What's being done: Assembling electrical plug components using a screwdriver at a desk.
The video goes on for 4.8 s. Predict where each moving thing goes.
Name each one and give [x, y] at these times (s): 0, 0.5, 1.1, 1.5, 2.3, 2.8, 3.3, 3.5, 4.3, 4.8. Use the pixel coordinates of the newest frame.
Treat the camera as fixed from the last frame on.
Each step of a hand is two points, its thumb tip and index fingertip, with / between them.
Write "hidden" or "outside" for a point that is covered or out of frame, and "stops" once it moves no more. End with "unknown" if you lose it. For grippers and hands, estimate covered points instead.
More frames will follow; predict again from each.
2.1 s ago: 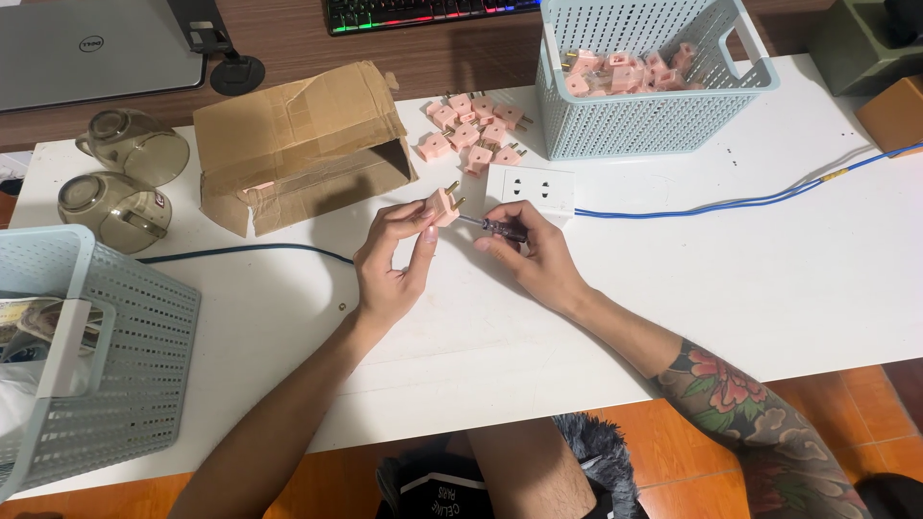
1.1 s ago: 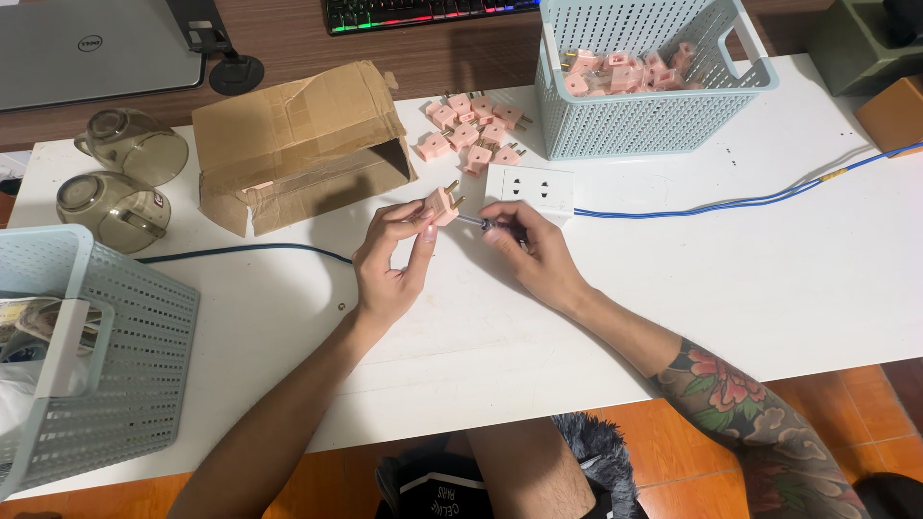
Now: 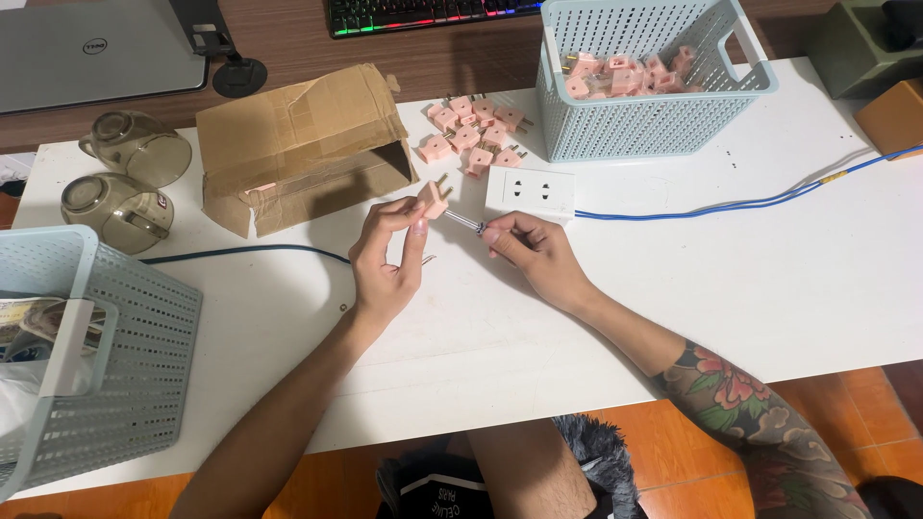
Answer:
pink two-pin plug: [433, 200] [435, 201] [434, 204] [433, 198] [473, 232] [386, 224] [277, 205] [262, 202] [261, 197] [261, 194]
clear-handled screwdriver: [482, 228] [484, 223] [479, 234] [484, 235] [500, 250] stops
left hand: [420, 223]/[421, 212] [421, 223]/[423, 211] [417, 221]/[422, 212] [428, 219]/[420, 205] [462, 242]/[463, 234] [403, 218]/[374, 197] [407, 225]/[398, 212] [415, 229]/[405, 215] [444, 259]/[428, 234] [445, 285]/[429, 261]
right hand: [485, 231]/[481, 234] [486, 224]/[478, 220] [482, 238]/[476, 245] [478, 242]/[484, 234] [474, 243]/[480, 216] [400, 226]/[403, 199] [288, 204]/[286, 197] [285, 203]/[283, 192] [268, 204]/[282, 216] [468, 242]/[463, 237]

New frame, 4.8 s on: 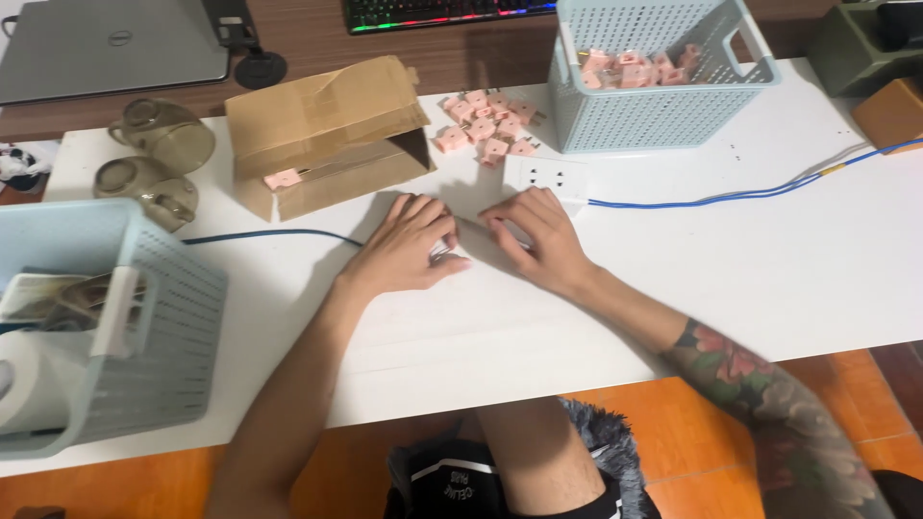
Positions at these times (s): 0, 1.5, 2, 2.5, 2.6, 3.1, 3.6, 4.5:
dark blue cable with stripped end: [286, 231] [309, 240] stops
left hand: [463, 268]/[447, 246] [489, 243]/[489, 204] [479, 231]/[474, 233] [477, 223]/[478, 224] [480, 225]/[480, 227] [481, 227]/[484, 228] [485, 237]/[482, 238] [483, 235]/[484, 235]
right hand: [489, 224]/[483, 219] [478, 252]/[486, 245] [493, 235]/[496, 223] [496, 234]/[496, 224] [495, 234]/[494, 223] [498, 238]/[495, 232] [497, 226]/[496, 221] [501, 229]/[501, 228]

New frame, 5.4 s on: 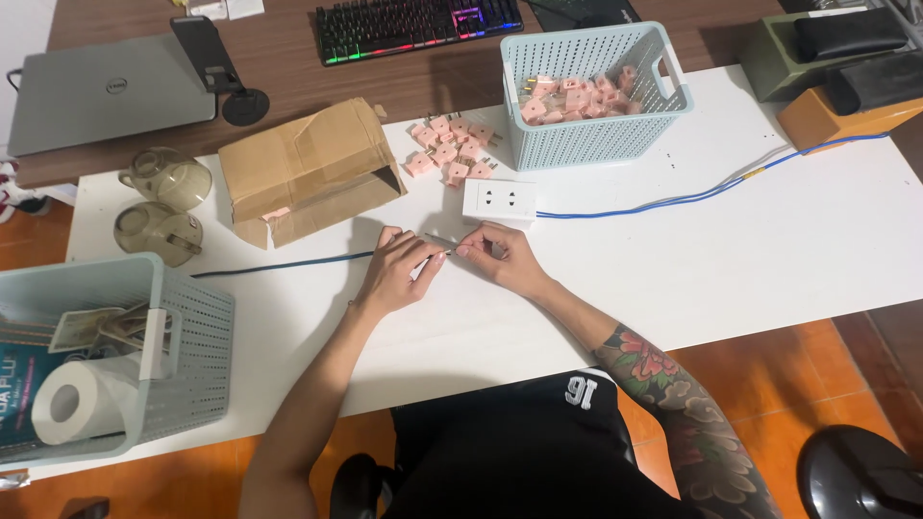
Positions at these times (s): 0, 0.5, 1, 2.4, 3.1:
left hand: [445, 256]/[443, 256] [444, 221]/[445, 231] [442, 234]/[444, 241] [460, 245]/[462, 242] [460, 243]/[461, 241]
right hand: [460, 251]/[461, 251] [464, 234]/[467, 203] [484, 223]/[483, 210] [478, 239]/[479, 237] [482, 233]/[480, 224]

